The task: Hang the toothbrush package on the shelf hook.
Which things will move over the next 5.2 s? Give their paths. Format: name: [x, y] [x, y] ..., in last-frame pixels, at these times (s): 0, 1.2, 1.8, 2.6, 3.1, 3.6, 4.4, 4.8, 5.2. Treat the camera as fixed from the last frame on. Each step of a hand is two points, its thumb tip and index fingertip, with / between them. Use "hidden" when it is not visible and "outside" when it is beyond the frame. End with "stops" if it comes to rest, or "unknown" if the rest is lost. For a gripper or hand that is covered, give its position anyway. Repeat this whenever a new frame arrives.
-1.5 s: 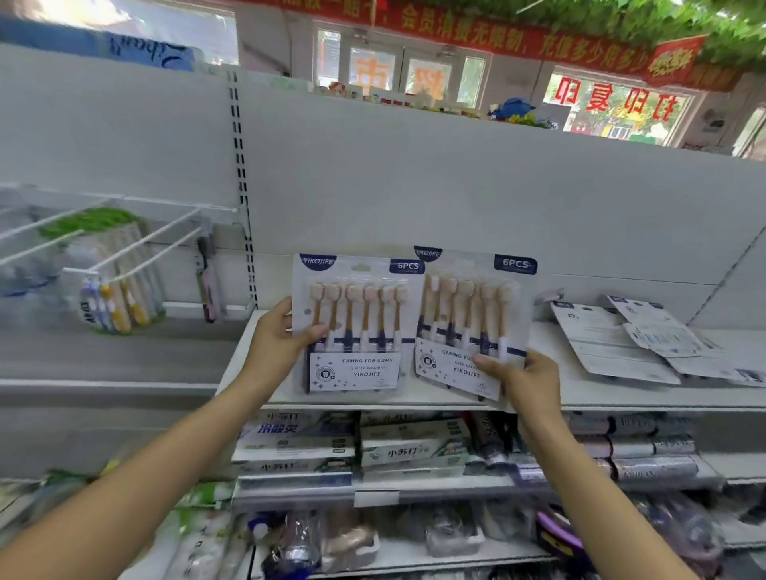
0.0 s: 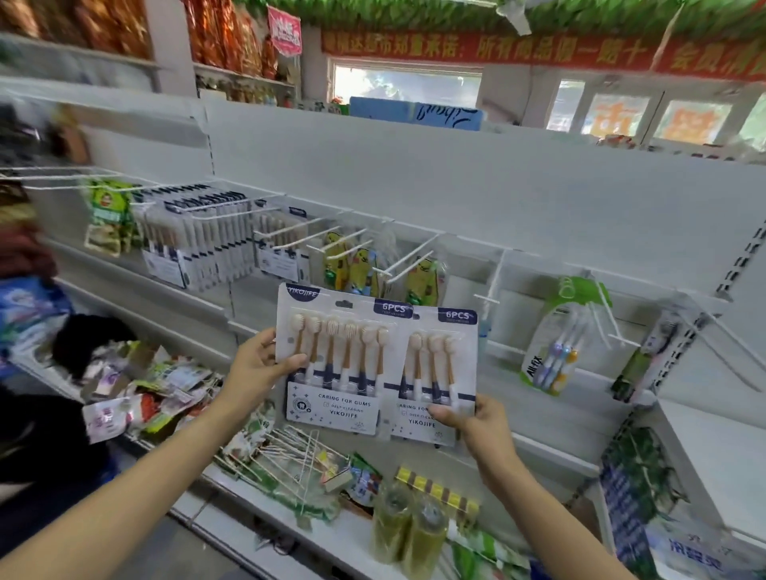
six-pack of toothbrushes: [341, 361] [153, 249] [174, 247] [258, 233] [209, 200] [209, 200] [209, 200] hidden hidden
six-pack of toothbrushes: [433, 375] [274, 312] [287, 326] [267, 325] [265, 305] [220, 286] [229, 269] [270, 256] [281, 255]
left hand: [303, 362]/[300, 335] [171, 260]/[168, 242] [189, 254]/[191, 239] [259, 237]/[261, 243] [224, 252]/[239, 251] [170, 300]/[184, 293] [185, 284]/[189, 281] [231, 270]/[237, 280] [248, 268]/[251, 270]
right hand: [429, 411]/[434, 400] [250, 330]/[262, 326] [261, 346]/[272, 342] [255, 343]/[262, 336] [249, 324]/[257, 318] [205, 296]/[216, 289] [229, 254]/[234, 245] [269, 240]/[271, 233] [285, 238]/[285, 236]

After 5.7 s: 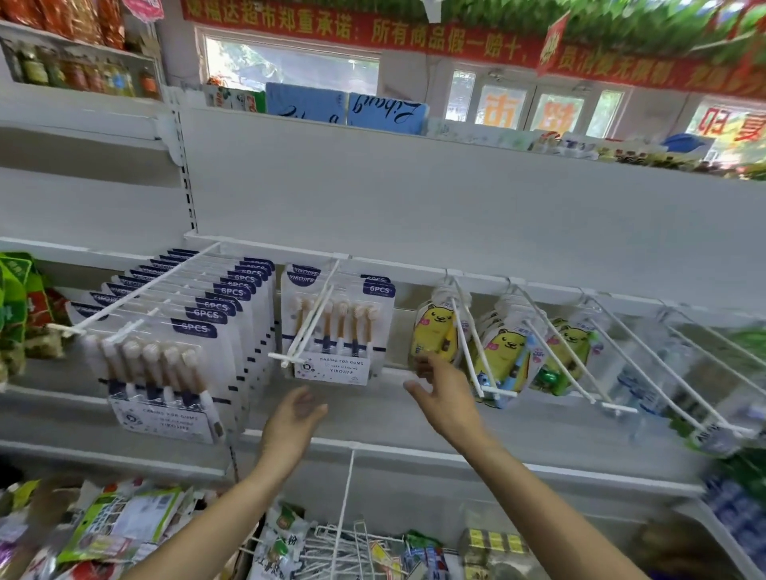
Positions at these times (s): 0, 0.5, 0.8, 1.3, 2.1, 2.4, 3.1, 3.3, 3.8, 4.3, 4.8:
left hand: [326, 405]/[311, 385] [520, 488]/[524, 448] outside/[748, 532] outside outside outside outside outside outside outside outside
right hand: [405, 382]/[414, 360] [585, 520]/[575, 467] outside outside outside outside outside outside outside outside outside

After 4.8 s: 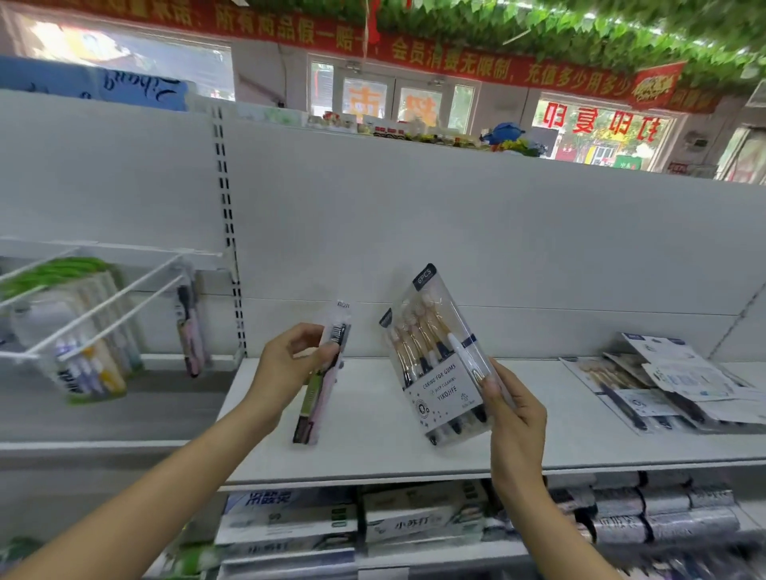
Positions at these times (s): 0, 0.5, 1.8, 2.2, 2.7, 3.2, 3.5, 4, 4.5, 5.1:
six-pack of toothbrushes: [440, 358] [404, 367] [281, 378] [280, 378] [254, 400] [191, 458] [89, 488] outside outside outside
slim pink toothbrush package: [322, 374] [266, 404] [126, 401] [156, 350] [167, 334] [181, 324] stops
left hand: [335, 345]/[331, 336] [265, 380]/[267, 358] [123, 379]/[128, 369] [158, 330]/[160, 332] [170, 325]/[160, 334] [42, 416]/[92, 437] outside outside outside outside
right hand: [488, 379]/[478, 357] [433, 413]/[443, 381] [288, 447]/[305, 425] [279, 453]/[295, 427] [251, 477]/[269, 448] [173, 563]/[201, 519] outside/[116, 550] outside outside outside

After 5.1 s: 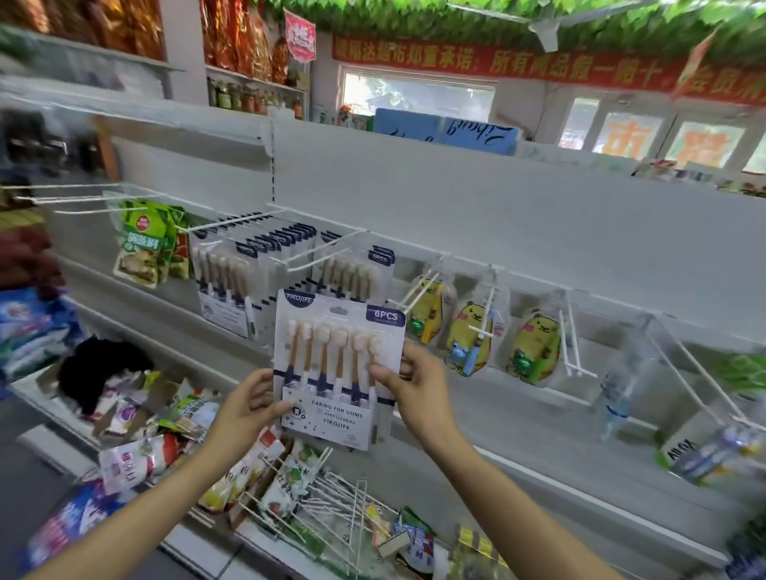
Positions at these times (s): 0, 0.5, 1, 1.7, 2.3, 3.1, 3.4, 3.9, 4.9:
six-pack of toothbrushes: [336, 368] [293, 327] [302, 327] [345, 303] [352, 299] [347, 290] [347, 290] hidden hidden
left hand: [300, 400]/[287, 373] [246, 355]/[245, 338] [247, 348]/[249, 330] [304, 310]/[301, 319] [311, 304]/[311, 320] [421, 406]/[441, 382] [583, 508]/[602, 473] outside outside
right hand: [374, 368]/[374, 348] [312, 322]/[313, 302] [311, 320]/[315, 302] [356, 290]/[359, 282] [367, 290]/[369, 300] [483, 445]/[496, 404] outside/[680, 519] outside outside

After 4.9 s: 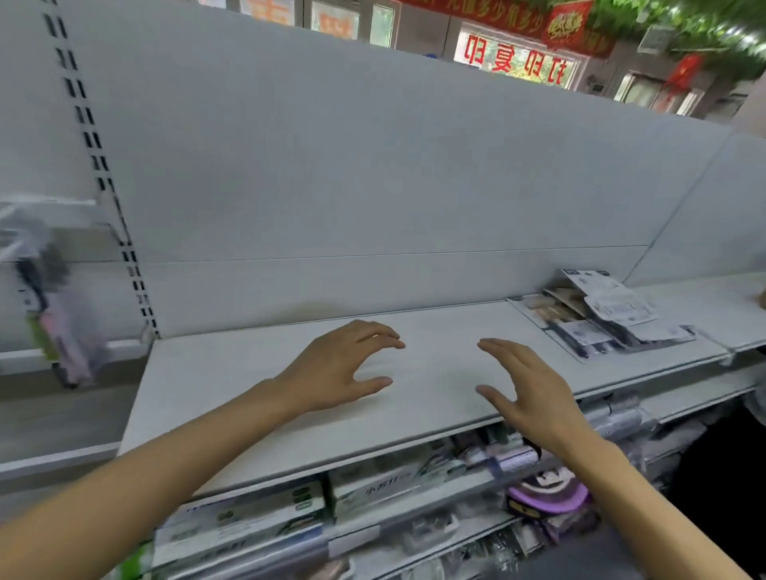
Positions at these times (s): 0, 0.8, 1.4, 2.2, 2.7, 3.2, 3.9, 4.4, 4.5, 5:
yellow bear children's toothbrush package: [620, 307] [610, 313] [608, 297] [509, 294] [495, 313] [460, 334] [212, 480] outside outside hidden
six-pack of toothbrushes: [622, 304] [622, 304] [620, 301] [580, 266] [571, 303] [532, 307] [339, 364] [60, 508] outside outside
left hand: [392, 374]/[403, 341] [571, 315]/[581, 285] [580, 293]/[593, 283] [486, 286]/[483, 289] [471, 303]/[473, 312] [439, 318]/[432, 335] [176, 468]/[163, 451] outside outside unknown
right hand: [479, 386]/[481, 345] [619, 351]/[609, 314] [629, 337]/[603, 295] [629, 299]/[629, 289] [594, 337]/[596, 328] [559, 347]/[562, 336] [378, 433]/[374, 407] outside/[75, 579] outside outside

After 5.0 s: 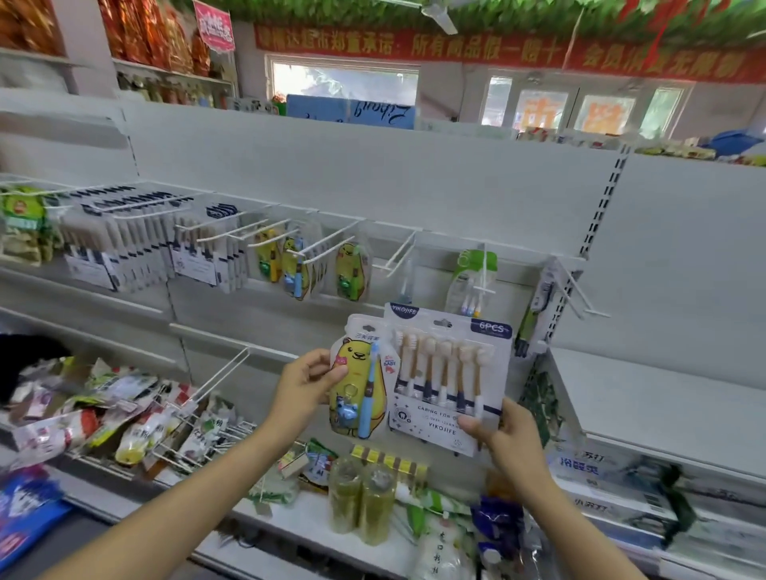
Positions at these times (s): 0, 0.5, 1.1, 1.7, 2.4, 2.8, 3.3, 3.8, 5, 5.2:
yellow bear children's toothbrush package: [360, 378] [301, 338] [257, 298] [262, 296] [302, 269] [292, 262] stops
six-pack of toothbrushes: [445, 380] [389, 356] [312, 339] [312, 337] [312, 349] [284, 338] [182, 312] [105, 272] [188, 244] [190, 243]
left hand: [344, 369]/[346, 366] [281, 329]/[281, 325] [231, 283]/[231, 284] [240, 277]/[239, 277] [281, 263]/[281, 259] [264, 263]/[259, 252] [153, 341]/[168, 329] [83, 305]/[87, 291] [168, 264]/[166, 262] [168, 262]/[167, 260]
right hand: [459, 419]/[464, 405] [405, 387]/[408, 375] [316, 374]/[323, 361] [313, 370]/[324, 359] [317, 381]/[327, 370] [293, 371]/[300, 359] [191, 343]/[200, 334] [122, 279]/[125, 268] [199, 247]/[206, 244] [204, 248]/[211, 248]

